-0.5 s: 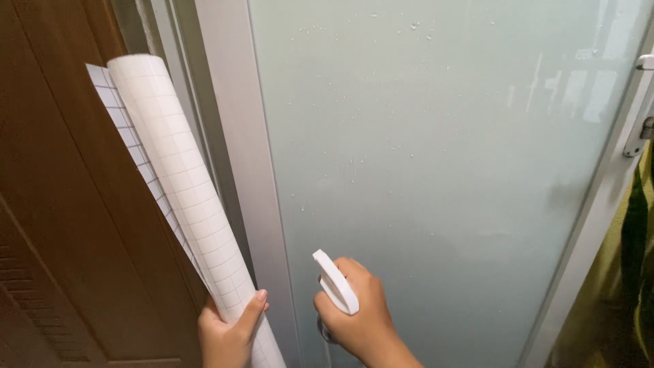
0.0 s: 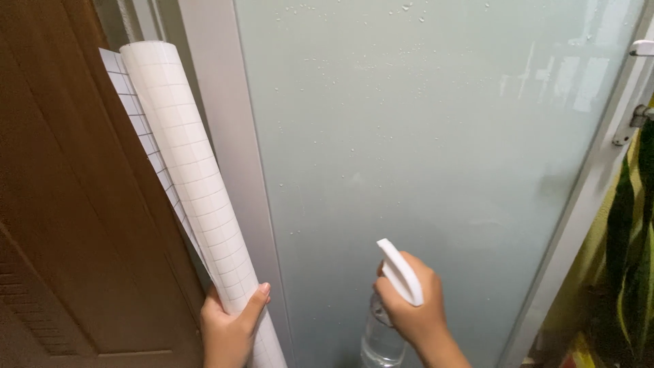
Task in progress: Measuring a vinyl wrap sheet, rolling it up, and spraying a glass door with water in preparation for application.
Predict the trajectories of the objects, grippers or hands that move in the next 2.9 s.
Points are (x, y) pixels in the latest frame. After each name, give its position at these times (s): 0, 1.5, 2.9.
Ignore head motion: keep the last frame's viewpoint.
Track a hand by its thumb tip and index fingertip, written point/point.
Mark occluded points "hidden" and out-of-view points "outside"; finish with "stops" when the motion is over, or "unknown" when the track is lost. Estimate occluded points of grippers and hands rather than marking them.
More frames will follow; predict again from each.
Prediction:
white grid-backed vinyl roll: (204, 204) (230, 221) (219, 245)
clear spray bottle with white trigger: (391, 309) (489, 326) (372, 356)
left hand: (266, 288)/(253, 285) (284, 308)/(275, 305) (267, 327)/(251, 323)
right hand: (383, 284)/(381, 282) (477, 300)/(475, 294) (364, 333)/(373, 337)

